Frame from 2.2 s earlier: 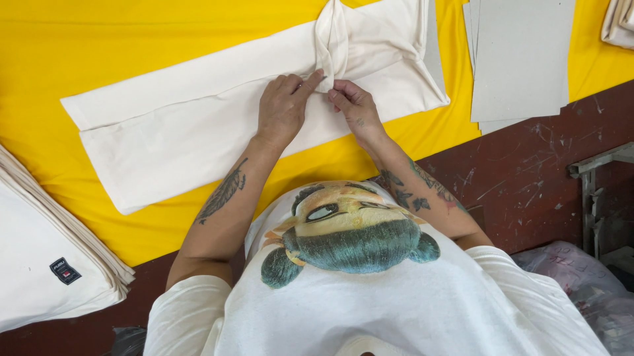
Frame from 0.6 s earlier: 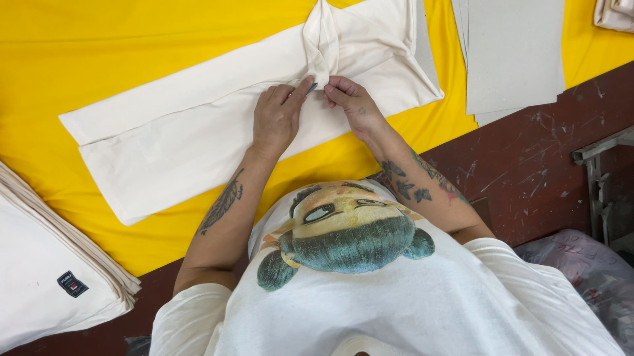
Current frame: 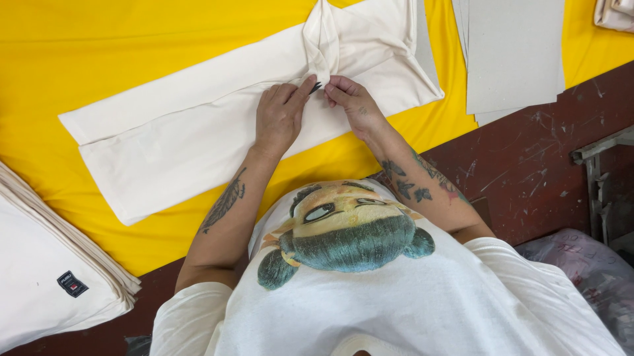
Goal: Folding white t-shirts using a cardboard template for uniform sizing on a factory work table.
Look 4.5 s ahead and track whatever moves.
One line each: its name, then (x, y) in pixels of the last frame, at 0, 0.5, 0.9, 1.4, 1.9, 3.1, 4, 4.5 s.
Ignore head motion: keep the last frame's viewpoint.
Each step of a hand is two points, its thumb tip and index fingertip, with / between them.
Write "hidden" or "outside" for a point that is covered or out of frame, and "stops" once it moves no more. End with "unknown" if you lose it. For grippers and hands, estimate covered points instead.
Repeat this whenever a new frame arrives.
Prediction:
cream t-shirt with pink logo: (254, 109) (254, 110) (255, 109) (255, 108) (268, 107) (282, 102) (298, 102) (309, 102)
pink thread snips: (314, 88) (314, 88) (315, 86) (202, 49) (77, 9) stops
left hand: (305, 94)/(312, 79) (307, 94)/(313, 78) (307, 91)/(313, 74) (287, 78)/(294, 60) (310, 17)/outside (311, 107)/(297, 117) (392, 43)/(395, 26) (404, 33)/(410, 30)
right hand: (327, 87)/(322, 86) (327, 87)/(322, 88) (327, 88)/(322, 87) (327, 91)/(322, 88) (379, 74)/(381, 57) (406, 32)/(413, 33) (403, 29)/(417, 32) (404, 59)/(411, 33)

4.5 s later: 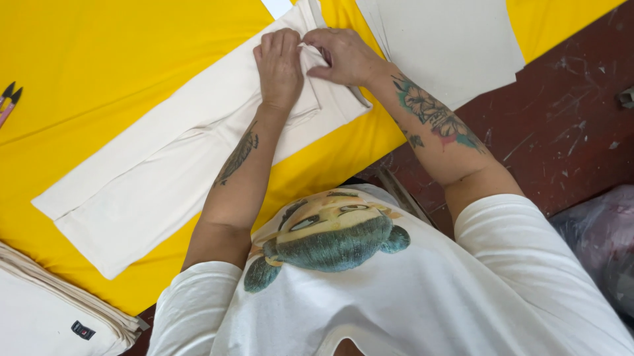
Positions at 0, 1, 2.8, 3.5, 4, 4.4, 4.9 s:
cream t-shirt with pink logo: (213, 143) (201, 146) (211, 138) (181, 156) (182, 163) (180, 168) (170, 165)
left hand: (295, 49)/(300, 45) (313, 114)/(316, 109) unknown
right hand: (308, 74)/(305, 46) (300, 75)/(294, 71) (301, 86)/(293, 71) (298, 97)/(272, 85) (296, 100)/(274, 82) (295, 100)/(277, 79) (193, 127)/(195, 126)

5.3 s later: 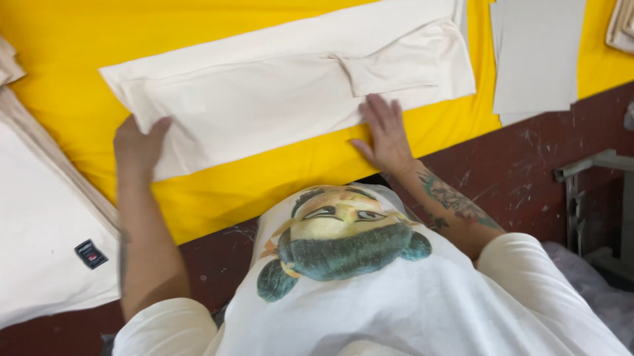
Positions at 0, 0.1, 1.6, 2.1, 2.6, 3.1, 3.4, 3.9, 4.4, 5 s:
cream t-shirt with pink logo: (297, 87) (306, 80) (453, 52) (447, 47) (444, 47) (446, 47) (471, 39) (394, 94) (349, 91) (363, 89)
left hand: (167, 119)/(148, 118) (157, 106)/(155, 90) (417, 75)/(407, 61) (427, 78)/(420, 43) (435, 57)/(424, 20) (373, 66)/(348, 58) (415, 59)/(403, 46) (310, 117)/(359, 118) (288, 135)/(276, 131) (348, 27)/(340, 20)
right hand: (350, 138)/(362, 104) (349, 149)/(352, 115) (526, 48)/(528, 54) (525, 9)/(538, 11) (457, 35)/(469, 11) (447, 67)/(461, 40) (498, 63)/(498, 51) (532, 67)/(489, 51) (431, 48)/(432, 51) (396, 122)/(404, 114)

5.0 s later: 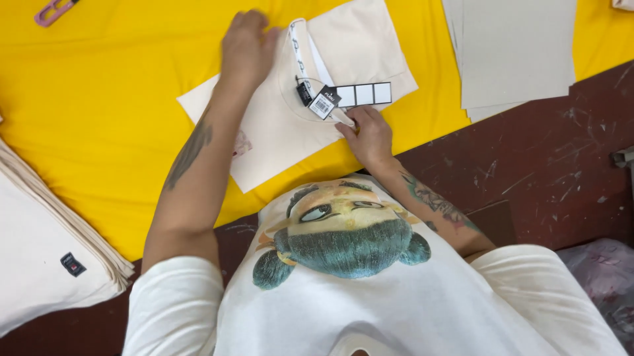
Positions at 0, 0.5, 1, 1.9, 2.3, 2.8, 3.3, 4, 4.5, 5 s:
cream t-shirt with pink logo: (297, 94) (294, 90) (294, 90) (298, 92) (292, 89) (292, 87) (292, 91) (292, 96) (288, 92) (272, 103)
left hand: (271, 33)/(263, 26) (289, 22)/(288, 14) (293, 30)/(303, 29) (335, 101)/(341, 108) (333, 101)/(339, 104) (335, 96)/(339, 101) (321, 86)/(325, 85) (304, 94)/(302, 87) (315, 71)/(298, 82) (291, 76)/(291, 83)
right hand: (338, 124)/(347, 115) (306, 49)/(313, 55) (325, 60)/(335, 54) (356, 128)/(356, 123) (352, 112)/(347, 100) (340, 95)/(340, 86) (341, 113)/(343, 89) (337, 111)/(338, 104) (351, 74)/(383, 41) (320, 67)/(322, 35)

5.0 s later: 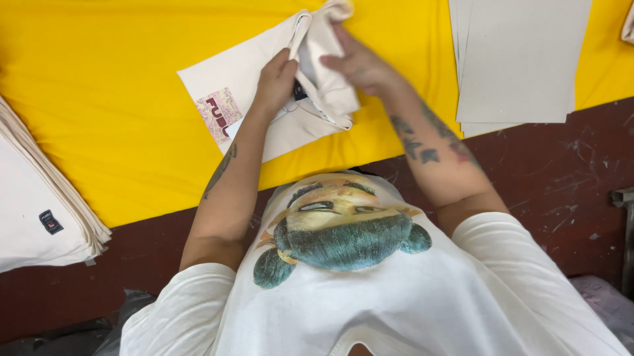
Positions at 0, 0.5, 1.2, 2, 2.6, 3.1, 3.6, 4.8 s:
cream t-shirt with pink logo: (269, 87) (256, 93) (257, 89) (263, 84) (263, 90) (307, 69) (320, 70) (308, 78)
left hand: (292, 62)/(292, 70) (290, 60)/(282, 71) (320, 50)/(303, 53) (303, 18)/(299, 26) (226, 81)/(218, 59) (283, 142)/(292, 131) (285, 132)/(296, 127) (276, 125)/(281, 118)
right hand: (322, 57)/(329, 25) (291, 92)/(277, 62) (314, 86)/(296, 103) (304, 3)/(272, 32) (327, 103)/(334, 90) (281, 45)/(297, 39) (291, 141)/(289, 135) (296, 98)/(301, 85)

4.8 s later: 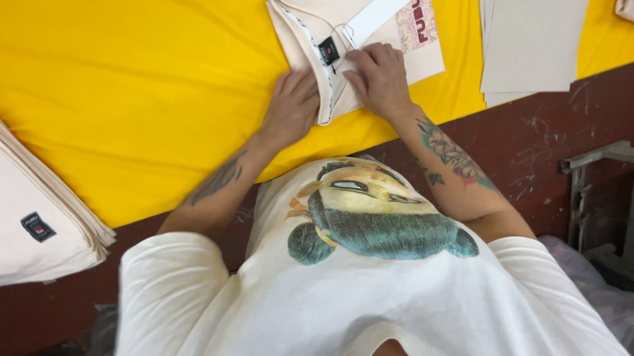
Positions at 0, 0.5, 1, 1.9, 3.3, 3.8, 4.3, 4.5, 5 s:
cream t-shirt with pink logo: (359, 47) (366, 49) (366, 48) (368, 34) (340, 53) (347, 50) (353, 50) (337, 57) (326, 63)
left hand: (319, 102)/(325, 93) (318, 130)/(321, 127) (320, 130)/(324, 126) outside (251, 81)/(250, 77) outside outside (237, 85)/(242, 90) (261, 56)/(252, 45)
right hand: (344, 70)/(349, 56) (280, 52)/(292, 31) (287, 33)/(293, 27) (322, 102)/(340, 51) (328, 129)/(324, 100) (333, 127)/(331, 92) (367, 101)/(370, 81) (410, 36)/(416, 20) (379, 86)/(371, 77)

